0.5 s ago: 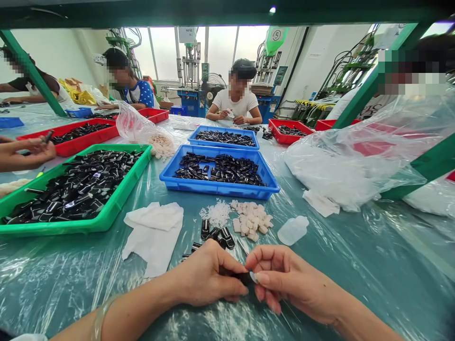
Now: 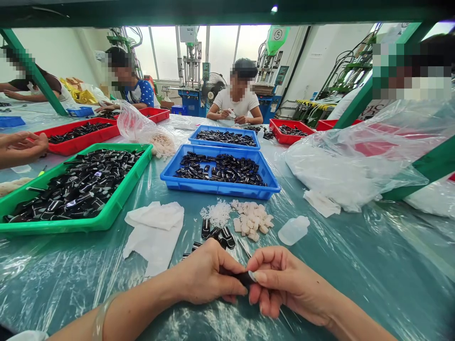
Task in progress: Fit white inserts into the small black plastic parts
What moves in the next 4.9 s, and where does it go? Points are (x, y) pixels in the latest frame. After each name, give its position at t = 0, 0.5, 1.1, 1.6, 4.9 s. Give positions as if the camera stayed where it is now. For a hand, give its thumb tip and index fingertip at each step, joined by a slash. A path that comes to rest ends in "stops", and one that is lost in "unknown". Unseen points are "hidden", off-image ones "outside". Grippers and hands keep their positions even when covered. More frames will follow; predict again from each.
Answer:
left hand: (247, 293)/(252, 300) (249, 296)/(254, 299) (249, 294)/(255, 297) (253, 296)/(257, 301) (235, 240)/(236, 240)

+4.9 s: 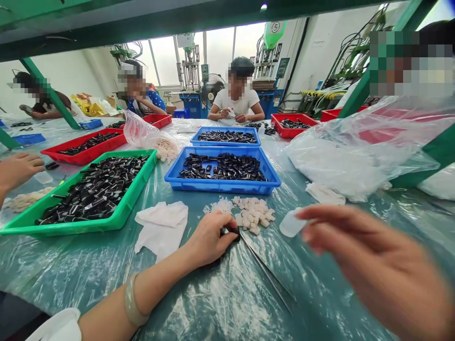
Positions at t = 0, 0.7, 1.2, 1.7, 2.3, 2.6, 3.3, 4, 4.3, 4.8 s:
small black plastic part: (233, 233) (249, 246) (251, 248) (245, 246) (249, 251) (254, 261) (257, 269) stops
translucent squeeze bottle: (292, 224) (292, 224) (292, 224) (292, 224) (293, 219) (287, 241) (284, 247) (282, 248) (283, 249) (284, 251)
left hand: (235, 233)/(236, 233) (250, 237)/(249, 240) (255, 238)/(248, 261) (251, 234)/(246, 255) (257, 253)/(256, 257) (261, 272)/(261, 272) (263, 284)/(265, 285) stops

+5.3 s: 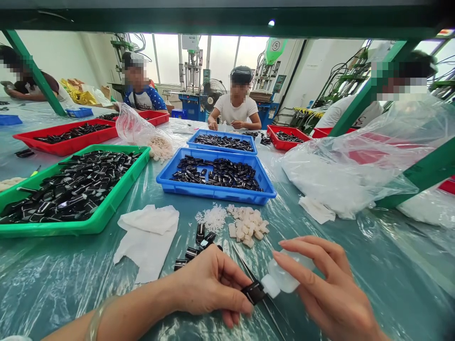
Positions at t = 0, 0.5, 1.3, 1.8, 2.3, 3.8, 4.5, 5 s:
small black plastic part: (254, 293) (255, 295) (257, 300) (259, 301) (259, 301) (259, 302) (251, 299) (244, 266)
translucent squeeze bottle: (285, 274) (287, 275) (288, 277) (288, 275) (289, 278) (289, 278) (298, 235) (295, 235)
left hand: (258, 315)/(259, 307) (258, 316)/(260, 313) (264, 322)/(264, 319) (264, 323)/(264, 321) (264, 321)/(263, 320) (264, 321)/(263, 319) (256, 317)/(264, 301) (254, 283)/(254, 277)
right hand: (307, 262)/(275, 258) (304, 264)/(275, 262) (306, 269)/(278, 264) (304, 262)/(276, 260) (308, 264)/(278, 264) (307, 264)/(277, 262) (283, 239)/(287, 228) (287, 234)/(303, 213)

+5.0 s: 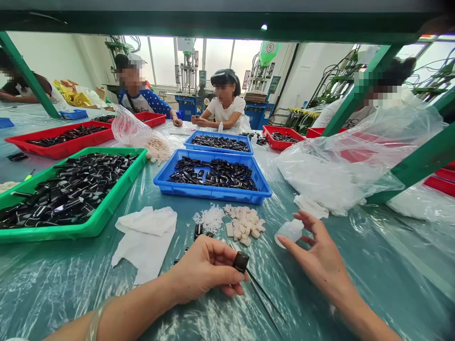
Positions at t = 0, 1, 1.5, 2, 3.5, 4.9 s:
small black plastic part: (240, 263) (238, 252) (246, 267) (250, 286) (248, 282) (223, 239)
small white insert: hidden hidden (260, 256) (263, 279) (253, 274) hidden
left hand: (250, 279)/(251, 273) (236, 240)/(248, 256) (253, 277)/(257, 274) (256, 299)/(264, 285) (253, 298)/(260, 306) (215, 216)/(235, 239)
right hand: (282, 232)/(297, 211) (256, 252)/(249, 253) (268, 257)/(264, 261) (275, 286)/(267, 285) (257, 283)/(248, 275) (217, 230)/(221, 228)

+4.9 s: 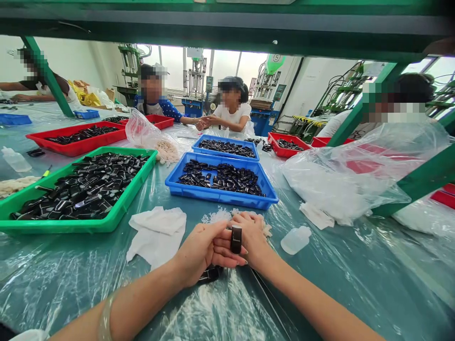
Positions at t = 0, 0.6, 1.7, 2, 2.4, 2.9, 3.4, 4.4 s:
small black plastic part: (236, 241) (238, 243) (240, 249) (243, 254) (251, 269) stops
left hand: (228, 218)/(247, 242) (234, 223)/(248, 245) (245, 243)/(246, 258) (250, 258)/(251, 262) (256, 278)/(259, 279) (254, 281)/(257, 284) (258, 280)/(261, 281) (253, 275)/(257, 282)
right hand: (226, 233)/(229, 231) (226, 234)/(232, 230) (234, 230)/(234, 234) (250, 236)/(250, 240) (259, 256)/(259, 259) (258, 265)/(258, 263) (258, 269)/(251, 258) (256, 266)/(246, 259)

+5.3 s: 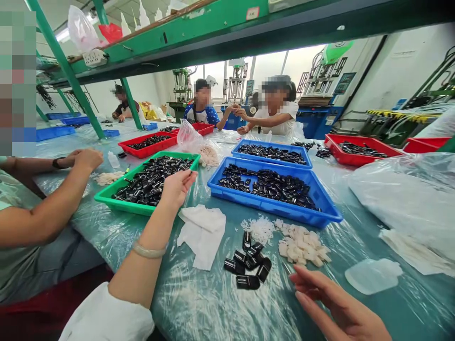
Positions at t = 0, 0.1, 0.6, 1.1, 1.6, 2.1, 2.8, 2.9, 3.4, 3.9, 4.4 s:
small black plastic part: (264, 270) (264, 270) (264, 274) (283, 271) (293, 272) (290, 279) (287, 262) (287, 262) (306, 296) (312, 309) (313, 312)
translucent squeeze bottle: (373, 277) (373, 277) (373, 277) (373, 277) (373, 277) (373, 277) (373, 277) (373, 272) (358, 280) (348, 295) (345, 295)
left hand: (186, 164)/(189, 164) (180, 163)/(183, 163) (226, 187)/(219, 178) (273, 244)/(275, 245) (297, 262)/(291, 279) (300, 269)/(289, 280) (302, 269)/(287, 265) (302, 270)/(288, 266) (315, 309)/(312, 305) (320, 324)/(319, 322) (322, 330)/(322, 331)
right hand: (298, 294)/(291, 269) (298, 294)/(290, 267) (280, 280)/(260, 266) (295, 280)/(279, 266) (297, 287)/(289, 263) (293, 294)/(288, 269) (365, 263)/(408, 242) (359, 265)/(374, 248) (364, 282)/(342, 252) (382, 294)/(335, 268) (378, 294)/(333, 272)

